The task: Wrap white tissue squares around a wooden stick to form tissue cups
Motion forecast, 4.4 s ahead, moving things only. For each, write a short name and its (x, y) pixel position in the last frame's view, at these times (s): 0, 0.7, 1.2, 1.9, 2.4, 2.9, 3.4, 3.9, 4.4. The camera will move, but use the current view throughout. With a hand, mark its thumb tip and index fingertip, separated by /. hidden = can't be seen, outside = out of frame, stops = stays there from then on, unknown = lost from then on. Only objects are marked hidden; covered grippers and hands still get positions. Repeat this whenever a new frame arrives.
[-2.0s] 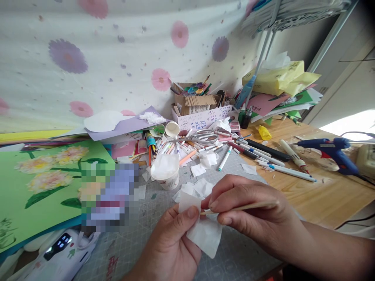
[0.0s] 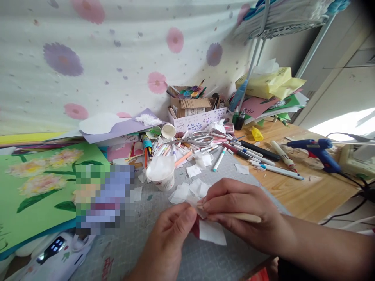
wooden stick: (234, 216) (221, 171) (213, 172) (227, 179) (220, 192) (224, 198) (229, 197) (230, 197) (231, 202)
white tissue square: (208, 226) (199, 227) (184, 216) (200, 210) (193, 213) (199, 229) (202, 235) (203, 237) (206, 241)
left hand: (194, 202)/(197, 225) (200, 209)/(199, 223) (190, 197)/(183, 215) (196, 206)/(198, 196) (199, 207)/(200, 208) (204, 220)/(204, 229) (204, 215)/(211, 231) (206, 219)/(213, 236) (209, 219)/(217, 236)
right hand: (213, 217)/(201, 215) (211, 176)/(212, 177) (204, 178)/(205, 178) (217, 187)/(214, 186) (209, 200)/(209, 203) (215, 210)/(211, 211) (218, 211)/(214, 212) (216, 212)/(212, 212) (217, 218)/(212, 218)

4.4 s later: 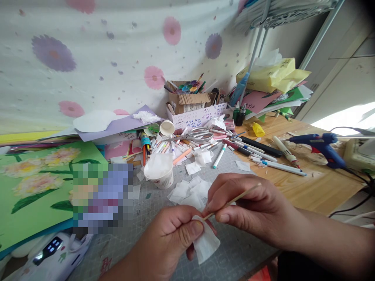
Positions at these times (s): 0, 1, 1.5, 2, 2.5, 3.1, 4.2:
wooden stick: (231, 201) (230, 201) (240, 204) (242, 242) (233, 210) (230, 202) (227, 205)
white tissue square: (205, 241) (205, 236) (200, 206) (197, 209) (202, 217) (204, 218) (201, 214)
left hand: (208, 218)/(216, 236) (208, 220)/(193, 224) (190, 209)/(182, 221) (204, 214)/(203, 221) (201, 211)/(202, 225) (201, 211)/(206, 224) (202, 217)/(204, 222)
right hand: (216, 219)/(210, 219) (213, 218)/(212, 222) (218, 219)/(212, 220) (217, 244)/(210, 244) (215, 221)/(205, 223) (213, 217)/(205, 215) (211, 218)/(206, 219)

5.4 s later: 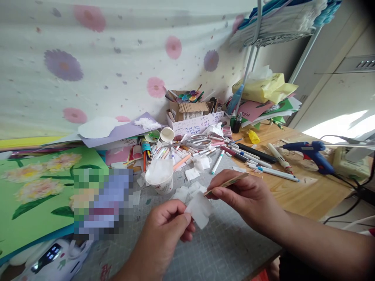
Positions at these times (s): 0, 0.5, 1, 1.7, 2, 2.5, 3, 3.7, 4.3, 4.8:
wooden stick: (226, 184) (229, 169) (219, 194) (228, 198) (229, 199) (229, 201) (240, 218) (224, 194) (235, 166) (221, 196)
white tissue square: (199, 209) (192, 204) (198, 222) (201, 237) (201, 238) (201, 239) (203, 222) (198, 212) (191, 206) (203, 217)
left hand: (192, 213)/(193, 226) (182, 204)/(184, 203) (197, 212)/(198, 218) (200, 222)/(198, 226) (201, 222)/(198, 225) (203, 224)/(198, 226) (194, 214)/(192, 235) (194, 213)/(196, 227) (183, 208)/(182, 219) (201, 215)/(198, 215)
right hand: (213, 190)/(211, 194) (216, 175)/(217, 178) (209, 203)/(206, 205) (214, 214)/(210, 214) (214, 214)/(212, 216) (213, 218)/(211, 221) (215, 226)/(205, 227) (210, 204)/(205, 205) (222, 172)/(222, 173) (209, 205)/(207, 208)

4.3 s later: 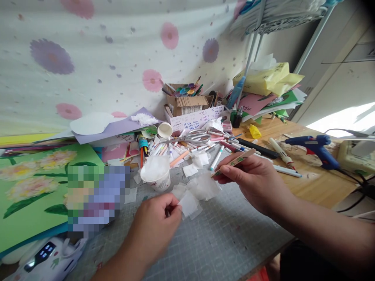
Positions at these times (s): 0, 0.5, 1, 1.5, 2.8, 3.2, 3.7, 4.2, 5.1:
wooden stick: (233, 162) (217, 194) (217, 195) (220, 196) (227, 200) (218, 205) (222, 172) (224, 170) (228, 161)
white tissue square: (188, 204) (197, 217) (189, 227) (187, 232) (191, 212) (192, 216) (190, 205) (187, 204) (187, 204)
left hand: (180, 205)/(179, 217) (196, 214)/(193, 214) (193, 210)/(190, 217) (194, 214)/(190, 223) (182, 209)/(176, 229) (190, 214)/(190, 225) (182, 203)/(180, 215) (173, 200)/(174, 207) (194, 224)/(195, 236)
right hand: (219, 169)/(220, 170) (205, 204)/(202, 208) (207, 206)/(204, 208) (207, 211)/(200, 213) (207, 213)/(200, 212) (201, 216)/(194, 217) (212, 178)/(211, 183) (212, 178)/(211, 180) (221, 164)/(221, 168)

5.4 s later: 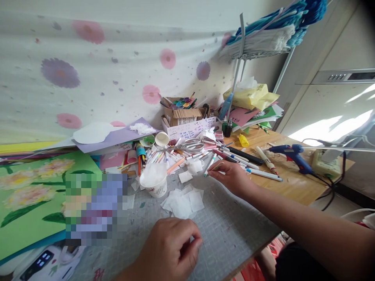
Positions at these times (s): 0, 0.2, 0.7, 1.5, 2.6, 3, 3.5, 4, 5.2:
wooden stick: (216, 165) (209, 164) (204, 166) (207, 189) (214, 195) (212, 196) (213, 198) stops
white tissue square: (193, 167) (193, 167) (187, 178) (185, 219) (186, 221) (185, 222) stops
left hand: (195, 240)/(196, 250) (195, 240)/(198, 250) (184, 210)/(184, 207) (186, 210)/(188, 222) (188, 215)/(189, 222) (189, 214)/(188, 224) (189, 215)/(187, 227) stops
right hand: (209, 172)/(208, 174) (200, 168)/(199, 171) (195, 169)/(196, 172) (201, 197)/(198, 199) (204, 207)/(201, 208) (203, 209)/(200, 210) (204, 213)/(202, 213) (204, 214)/(203, 214) (203, 215)/(203, 216)

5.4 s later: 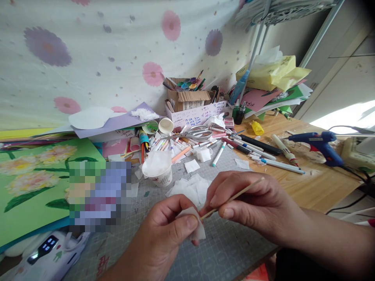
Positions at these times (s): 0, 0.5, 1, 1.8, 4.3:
wooden stick: (231, 198) (231, 200) (231, 202) (222, 189) (234, 189)
white tissue square: (194, 223) (194, 222) (194, 221) (191, 202) (216, 200)
left hand: (199, 214)/(196, 228) (197, 216)/(194, 230) (197, 213)/(196, 226) (183, 204)/(181, 197) unknown
right hand: (218, 216)/(219, 218) (218, 219)/(219, 221) (216, 218)/(214, 218) (206, 200)/(208, 205) (221, 201)/(223, 206)

